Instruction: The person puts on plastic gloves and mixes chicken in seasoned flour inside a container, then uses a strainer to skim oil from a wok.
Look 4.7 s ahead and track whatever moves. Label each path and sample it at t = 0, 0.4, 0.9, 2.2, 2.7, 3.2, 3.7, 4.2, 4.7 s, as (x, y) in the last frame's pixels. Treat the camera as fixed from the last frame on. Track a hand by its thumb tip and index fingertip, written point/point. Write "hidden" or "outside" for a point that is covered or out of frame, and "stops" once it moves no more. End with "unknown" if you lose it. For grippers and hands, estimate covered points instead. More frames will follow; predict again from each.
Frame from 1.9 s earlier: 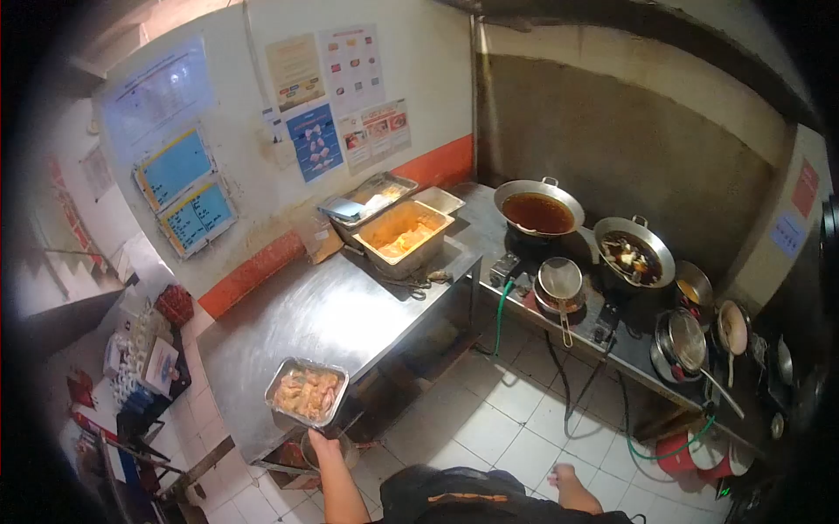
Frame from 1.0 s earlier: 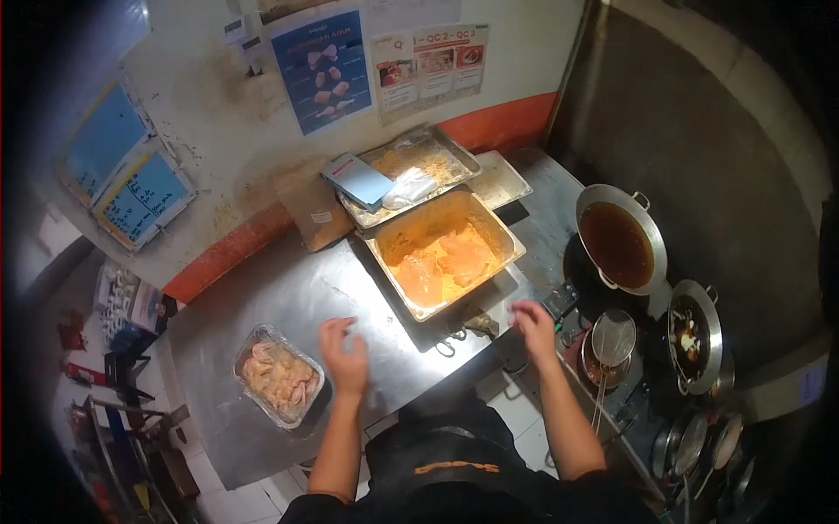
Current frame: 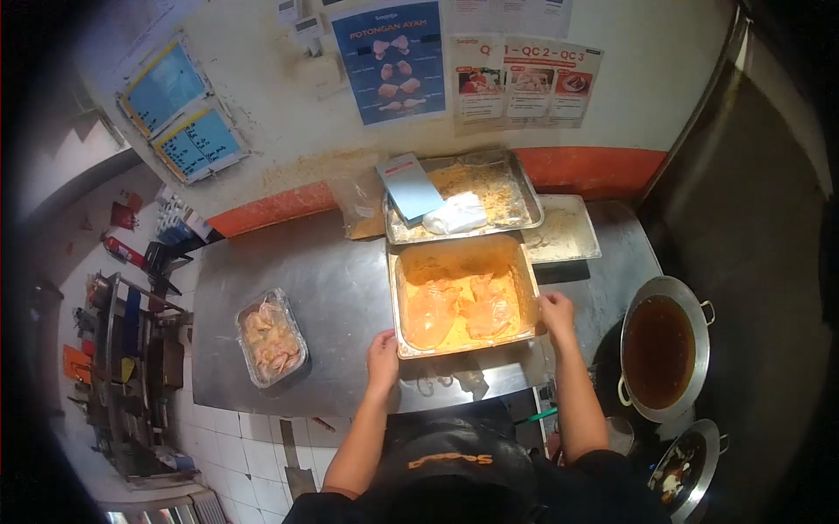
metal pan of orange seasoned flour: (464, 296) (453, 310) (437, 317) stops
metal scissors: (438, 383) (438, 383) (438, 383) (320, 356) (326, 361) stops
crumpled dirty rag: (472, 381) (472, 381) (444, 395) (341, 344) stops
left hand: (397, 339)/(394, 331) (381, 355)/(382, 348) (363, 362)/(367, 354) (337, 387)/(327, 374) (464, 461)/(472, 456) (410, 365)/(414, 359) (436, 317)/(419, 310) (447, 316)/(445, 314) (457, 336)/(451, 334)
right hand: (542, 299)/(540, 297) (528, 325)/(528, 317) (442, 397)/(454, 386) (376, 419)/(374, 409) (456, 337)/(457, 330) (471, 326)/(473, 327) (455, 296)/(465, 299) (445, 321)/(442, 308) (476, 292)/(465, 287)

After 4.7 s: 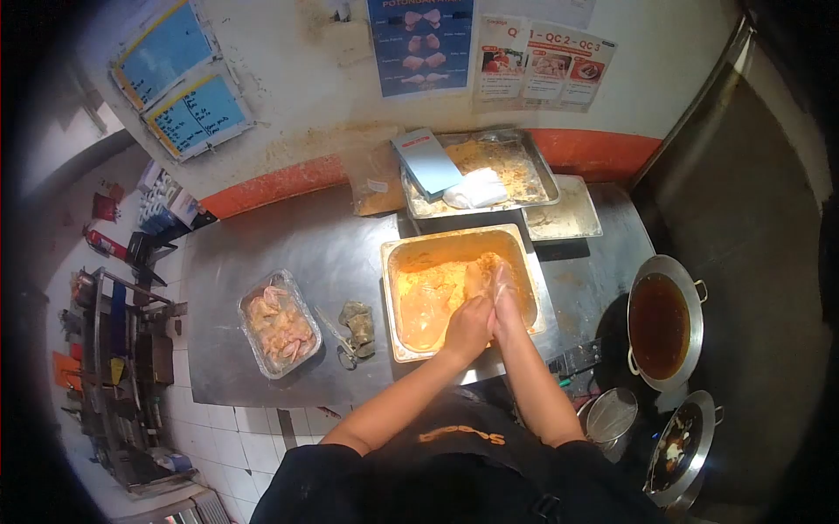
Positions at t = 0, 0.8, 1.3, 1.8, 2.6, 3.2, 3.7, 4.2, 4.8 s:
left hand: (493, 309)/(487, 308) (430, 319)/(434, 313) (442, 269)/(435, 275) (432, 290)/(423, 296) (437, 299)/(429, 290) (417, 273)/(444, 276) (417, 261)/(433, 269) (425, 283)/(423, 284) (437, 290)/(436, 286)
right hand: (507, 266)/(491, 262) (498, 267)/(487, 274) (500, 282)/(493, 283) (458, 298)/(484, 275) (454, 321)/(470, 288) (432, 322)/(446, 290) (448, 323)/(444, 301) (454, 277)/(478, 266) (470, 283)/(474, 283)

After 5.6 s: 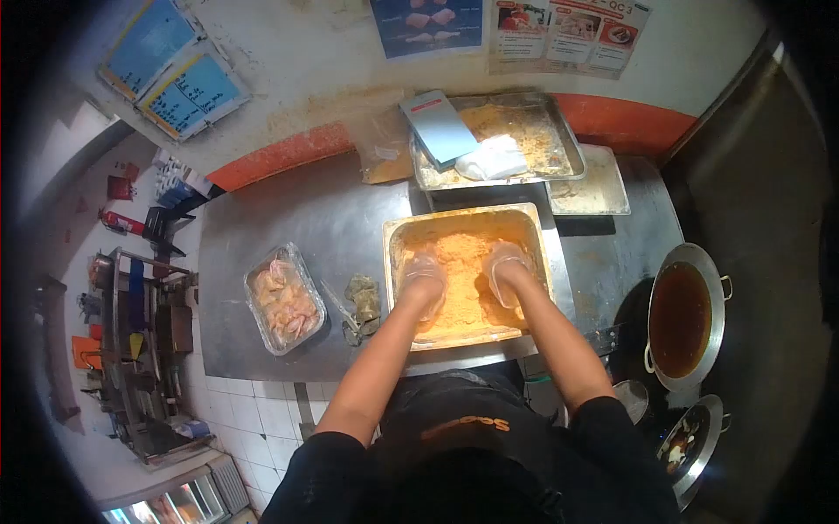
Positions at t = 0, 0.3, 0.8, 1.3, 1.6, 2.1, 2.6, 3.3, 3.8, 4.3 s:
left hand: (435, 270)/(433, 269) (439, 301)/(437, 300) (449, 294)/(450, 300) (447, 314)/(445, 316) (449, 316)/(447, 318) (454, 299)/(454, 304) (444, 257)/(441, 248) (447, 264)/(445, 253) (440, 256)/(435, 241) (455, 259)/(447, 248)
right hand: (486, 263)/(488, 267) (483, 297)/(487, 294) (471, 285)/(472, 295) (487, 306)/(489, 308) (480, 306)/(488, 308) (474, 299)/(483, 304) (468, 260)/(473, 248) (459, 273)/(461, 250) (479, 248)/(488, 236) (464, 257)/(464, 239)

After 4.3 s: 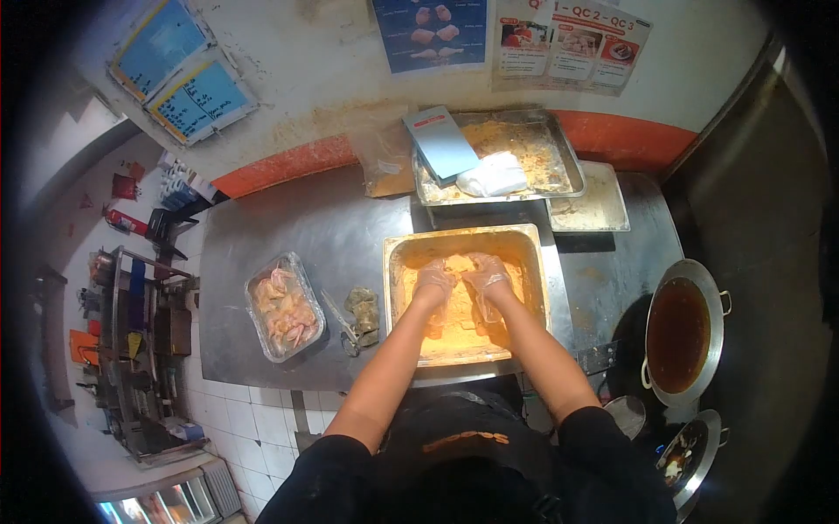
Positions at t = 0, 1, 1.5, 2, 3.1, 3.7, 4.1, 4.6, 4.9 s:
left hand: (454, 274)/(446, 263) (438, 274)/(434, 274) (444, 321)/(445, 323) (438, 333)/(429, 322) (436, 337)/(427, 324) (428, 319)/(425, 321) (437, 321)/(426, 308) (436, 318)/(430, 314) (436, 320)/(432, 317)
right hand: (463, 272)/(463, 254) (485, 271)/(487, 270) (463, 315)/(467, 319) (477, 320)/(480, 317) (498, 275)/(502, 265) (500, 278)/(504, 277) (517, 308)/(521, 304) (519, 325)/(520, 319) (521, 330)/(521, 324)

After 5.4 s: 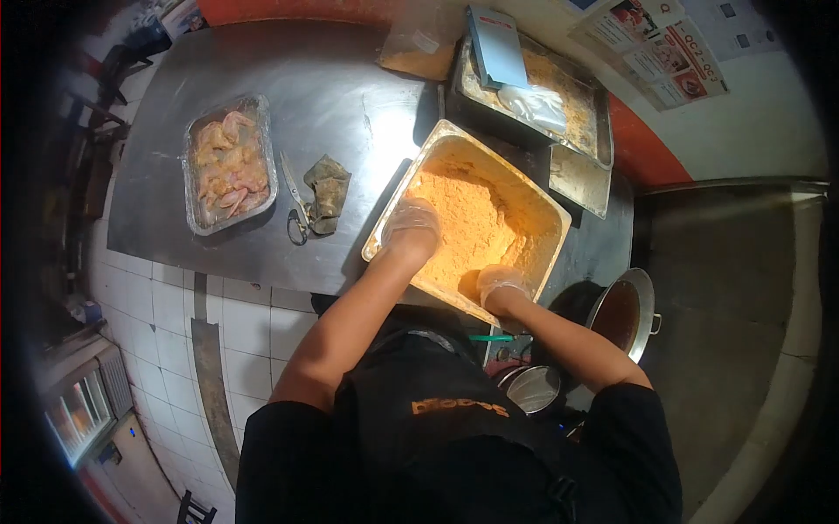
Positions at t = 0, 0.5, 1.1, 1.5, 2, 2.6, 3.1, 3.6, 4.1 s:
left hand: (421, 229)/(416, 222) (419, 243)/(415, 236) (428, 229)/(432, 217) (475, 221)/(492, 233) (496, 224)/(489, 206) (481, 245)/(480, 229) (485, 236)/(481, 235) (502, 249)/(500, 238) (502, 263)/(510, 252)
right hand: (485, 290)/(488, 287) (468, 287)/(471, 284) (491, 244)/(487, 244) (506, 216)/(479, 213) (544, 222)/(507, 208) (554, 232)/(506, 213) (544, 236)/(498, 219) (538, 244)/(500, 232) (565, 265)/(520, 238)

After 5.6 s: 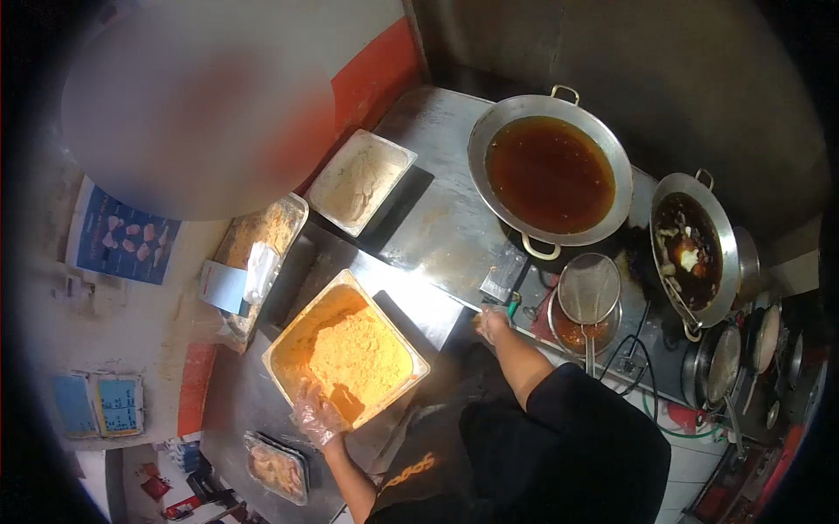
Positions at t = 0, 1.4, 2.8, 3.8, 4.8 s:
left hand: (322, 403)/(318, 389) (322, 408)/(308, 388) (293, 389)/(305, 364) (281, 422)/(296, 390) (297, 373)/(306, 362)
right hand: (480, 303)/(476, 311) (477, 309)/(479, 310) (309, 370)/(310, 367) (311, 354)/(315, 351) (333, 335)/(314, 370)

